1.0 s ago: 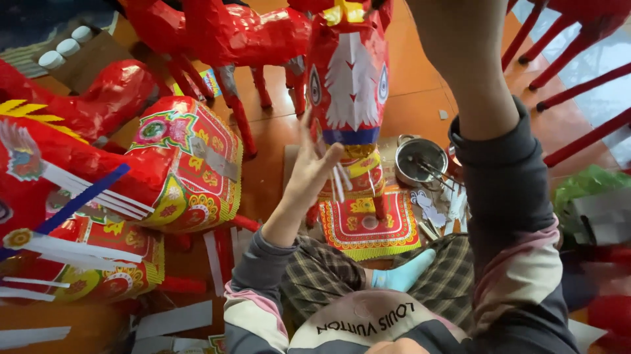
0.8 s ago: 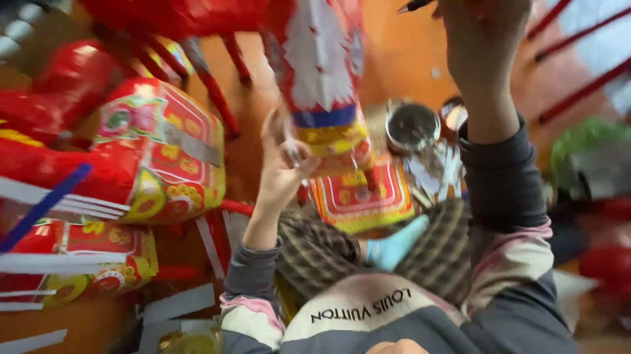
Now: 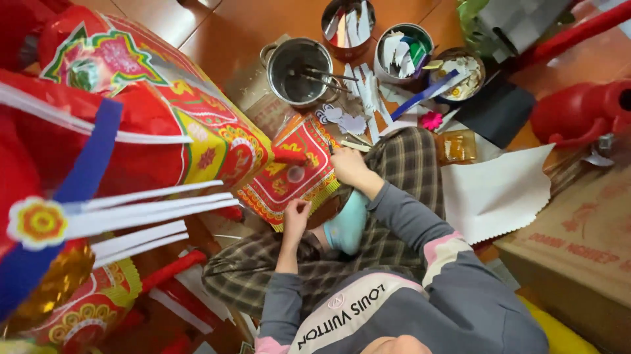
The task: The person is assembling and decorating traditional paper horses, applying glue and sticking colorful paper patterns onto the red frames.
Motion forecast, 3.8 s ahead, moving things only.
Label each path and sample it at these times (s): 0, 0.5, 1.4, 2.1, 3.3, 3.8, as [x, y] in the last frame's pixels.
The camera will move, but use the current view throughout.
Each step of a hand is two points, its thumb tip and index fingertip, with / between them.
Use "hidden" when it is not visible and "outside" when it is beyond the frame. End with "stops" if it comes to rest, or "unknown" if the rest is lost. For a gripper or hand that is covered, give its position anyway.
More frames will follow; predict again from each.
small red paper piece: hidden [340, 29] [374, 2] [312, 223] [303, 235] [310, 248]
left hand: [311, 203]/[307, 205] [317, 174]/[312, 184] [316, 176]/[312, 187] [305, 210]/[304, 208] [302, 237]/[299, 223] [307, 250]/[307, 228]
right hand: [336, 165]/[337, 165] [356, 38]/[354, 39] outside/[393, 4] [308, 201]/[308, 195] [317, 219]/[315, 216] [320, 223]/[317, 232]

